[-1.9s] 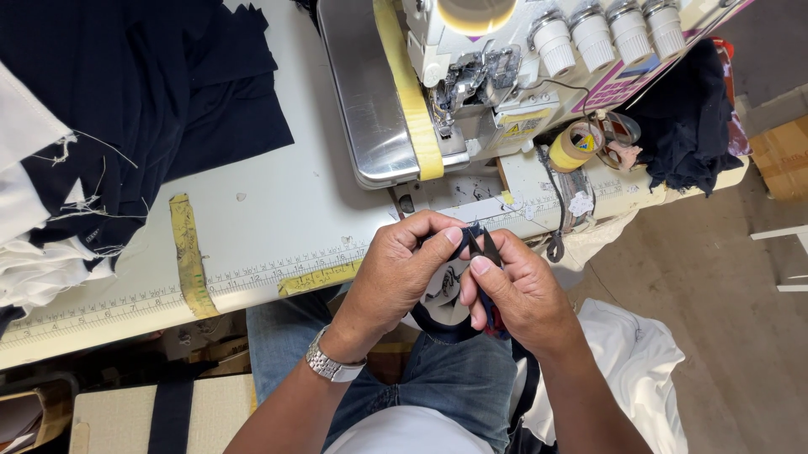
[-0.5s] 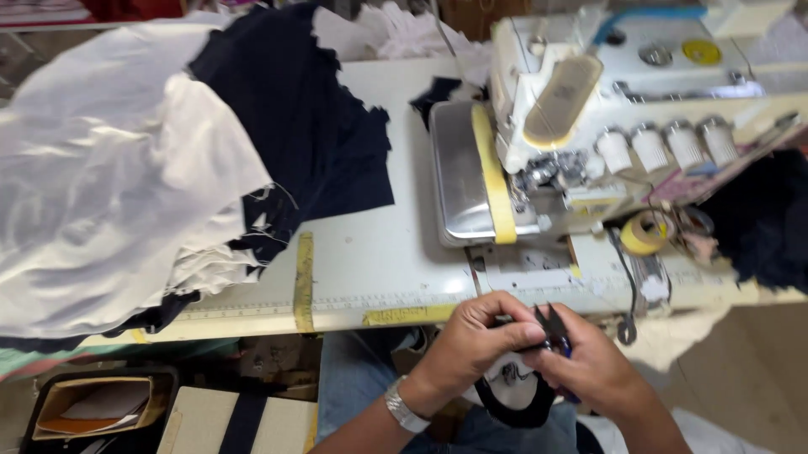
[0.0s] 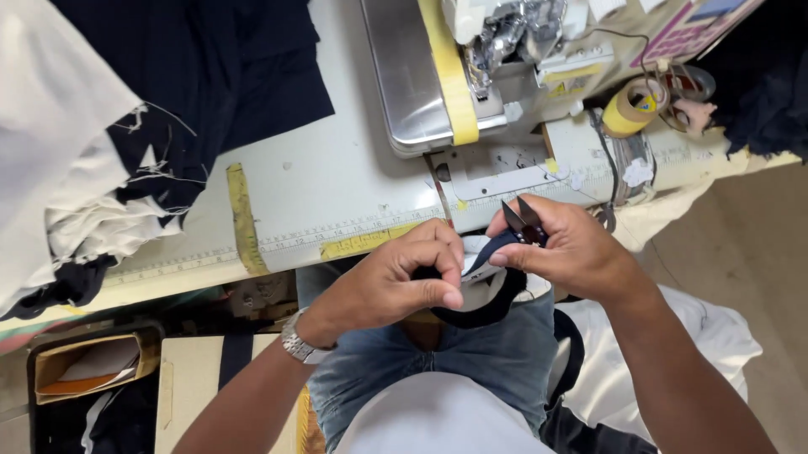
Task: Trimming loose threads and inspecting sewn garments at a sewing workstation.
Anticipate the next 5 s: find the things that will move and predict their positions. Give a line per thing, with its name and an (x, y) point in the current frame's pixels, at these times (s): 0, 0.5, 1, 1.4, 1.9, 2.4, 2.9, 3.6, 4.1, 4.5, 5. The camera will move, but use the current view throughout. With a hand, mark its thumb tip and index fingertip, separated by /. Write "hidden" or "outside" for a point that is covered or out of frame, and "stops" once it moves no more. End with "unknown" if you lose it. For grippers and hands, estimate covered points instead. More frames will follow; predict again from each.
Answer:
thread snips with red and blue handle: (530, 230) (511, 229) (511, 226) (545, 229) (606, 215) (617, 272) (658, 275) (582, 266) (567, 246) (659, 225) (564, 235)
white and navy garment with navy trim: (484, 284) (477, 274) (473, 284) (465, 276) (476, 280) (521, 295) (546, 283) (505, 280) (494, 271) (470, 267) (473, 273)
left hand: (466, 300)/(455, 293) (442, 269)/(442, 279) (435, 170)/(442, 155) (470, 247)/(475, 238) (460, 265)/(462, 267) (500, 268)/(509, 256) (531, 258)/(537, 251) (510, 265)/(518, 265) (491, 263)/(490, 240) (429, 253)/(421, 256) (448, 247)/(451, 233)
right hand: (492, 257)/(490, 232) (478, 252)/(481, 238) (470, 233)/(460, 228) (519, 212)/(511, 221) (568, 207)/(560, 215) (587, 269)/(559, 276) (635, 270)/(611, 271) (561, 266)/(544, 272) (576, 216)/(560, 215) (693, 184)/(688, 183) (518, 240)/(512, 239)

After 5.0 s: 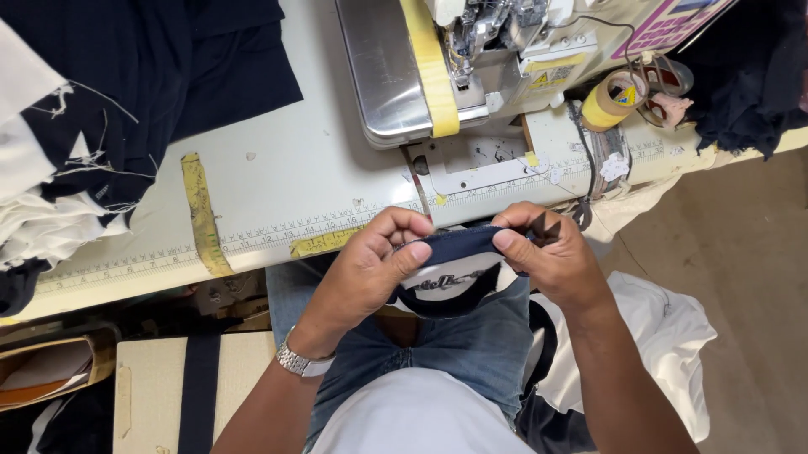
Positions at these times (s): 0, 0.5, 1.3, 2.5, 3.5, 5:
thread snips with red and blue handle: (543, 231) (541, 273) (467, 263) (461, 254) (469, 249) (528, 241)
white and navy garment with navy trim: (452, 271) (460, 264) (434, 256) (428, 256) (435, 262) (485, 270)
left hand: (426, 246)/(429, 230) (449, 225)/(459, 221) (435, 207)/(442, 209) (438, 208)/(450, 213) (446, 227)/(453, 212) (455, 308)/(446, 318)
right hand: (497, 236)/(491, 235) (542, 241)/(533, 241) (456, 243)/(445, 234) (453, 237)/(439, 230) (457, 235)/(446, 242) (492, 268)/(490, 242)

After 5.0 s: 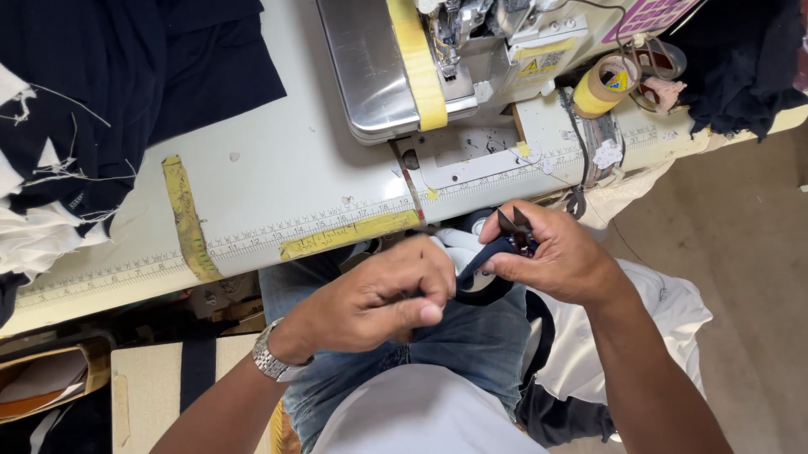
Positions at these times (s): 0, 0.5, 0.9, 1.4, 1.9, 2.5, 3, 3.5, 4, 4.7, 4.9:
thread snips with red and blue handle: (520, 233) (539, 217) (490, 243) (511, 228) (552, 231) (624, 207) (561, 236) (586, 250) (610, 263) (573, 261) (596, 241)
white and navy garment with navy trim: (477, 265) (473, 261) (447, 286) (470, 267) (465, 261) (448, 251) (477, 262) (468, 240) (504, 259) (497, 253) (490, 260)
left hand: (446, 307)/(438, 317) (422, 323)/(417, 339) (454, 204)/(464, 203) (465, 257)/(462, 235) (468, 262)/(471, 249) (416, 249)/(423, 248) (429, 247)/(425, 227) (403, 239)/(403, 230) (512, 320)/(485, 313) (482, 264)/(485, 256) (447, 257)/(450, 253)
right hand: (484, 262)/(482, 236) (504, 245)/(503, 215) (446, 251)/(459, 256) (493, 219)/(478, 237) (550, 217)/(527, 234) (594, 190)/(588, 202) (526, 227)/(516, 234) (537, 244)/(534, 241) (590, 238)/(601, 237) (559, 236)/(564, 225) (557, 228)/(554, 217)

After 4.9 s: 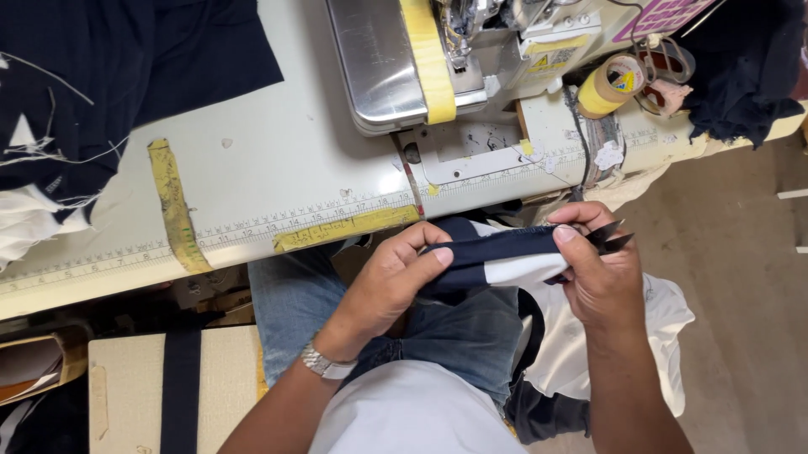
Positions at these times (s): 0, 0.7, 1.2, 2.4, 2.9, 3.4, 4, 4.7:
thread snips with red and blue handle: (596, 242) (494, 291) (482, 270) (472, 261) (502, 280) (509, 284) (498, 253) (507, 237)
white and navy garment with navy trim: (490, 259) (454, 251) (444, 248) (437, 246) (451, 248) (436, 257) (460, 275) (459, 280)
left hand: (446, 254)/(450, 250) (454, 222)/(465, 222) (449, 218)/(461, 217) (442, 229)/(454, 219) (463, 240)/(475, 226) (478, 255)/(483, 242) (471, 249)/(473, 254) (438, 276)/(431, 277)
right hand: (558, 228)/(555, 217) (490, 270)/(469, 257) (470, 247)/(453, 245) (463, 242)/(450, 247) (497, 254)/(482, 277) (508, 257)/(493, 277) (469, 264)/(465, 236) (485, 259)/(481, 244)

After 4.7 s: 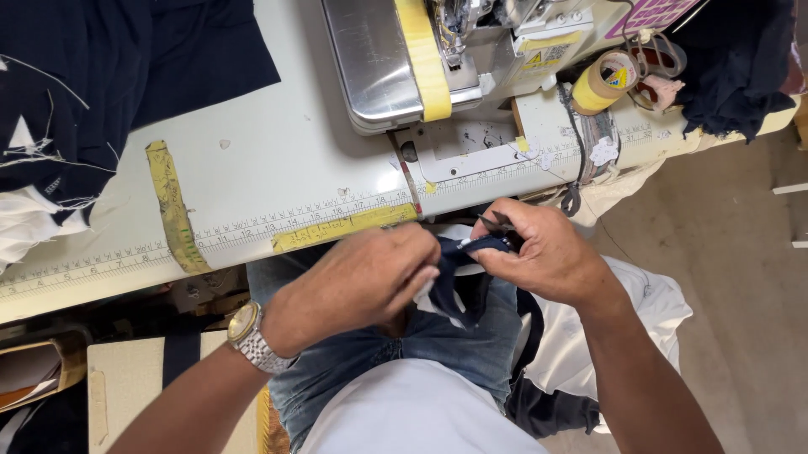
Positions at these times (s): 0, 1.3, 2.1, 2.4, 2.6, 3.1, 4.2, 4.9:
thread snips with red and blue handle: (504, 232) (485, 245) (527, 254) (511, 233) (481, 246) (521, 226) (561, 231) (530, 238)
white and navy garment with navy trim: (457, 275) (443, 284) (448, 246) (433, 251) (427, 259) (433, 270) (407, 280) (452, 276)
left hand: (436, 271)/(429, 272) (428, 184)/(437, 173) (423, 249)/(429, 256) (431, 262)/(436, 270) (434, 269)/(438, 279) (419, 266)/(423, 272) (438, 251)/(447, 246) (452, 248)/(465, 249)
right hand: (482, 254)/(478, 239) (453, 255)/(450, 255) (532, 206)/(525, 209) (475, 243)/(466, 207) (448, 259)/(440, 251) (492, 228)/(493, 238) (529, 230)/(523, 231) (521, 218)/(500, 195)

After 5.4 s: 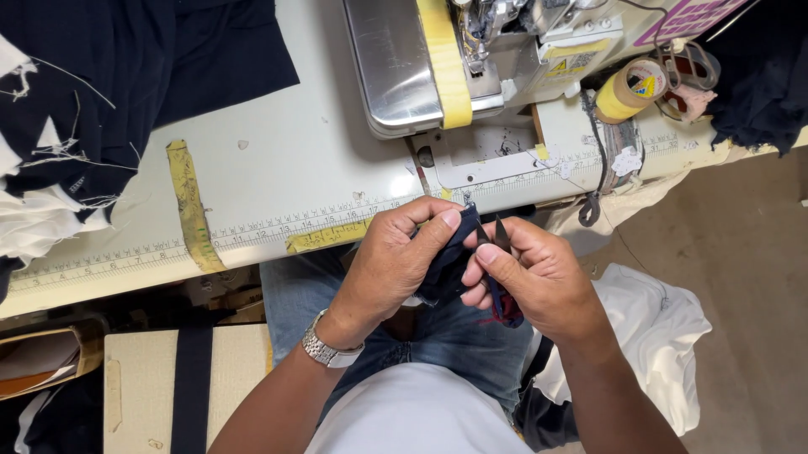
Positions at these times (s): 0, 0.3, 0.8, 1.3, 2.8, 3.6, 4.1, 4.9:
thread snips with red and blue handle: (497, 267) (490, 261) (488, 263) (487, 262) (485, 265) (483, 259) (487, 263) (518, 290)
left hand: (460, 210)/(474, 216) (452, 199)/(467, 211) (452, 200)/(467, 212) (451, 204)/(467, 214) (451, 212)/(461, 228) (452, 217)/(459, 232) (456, 236)/(468, 224) (485, 248)/(494, 240)
right hand: (483, 249)/(467, 242) (468, 241)/(456, 239) (464, 243)/(456, 244) (463, 244)/(455, 244) (466, 245)/(458, 252) (467, 246)/(463, 261) (471, 245)/(469, 263) (519, 258)/(506, 282)

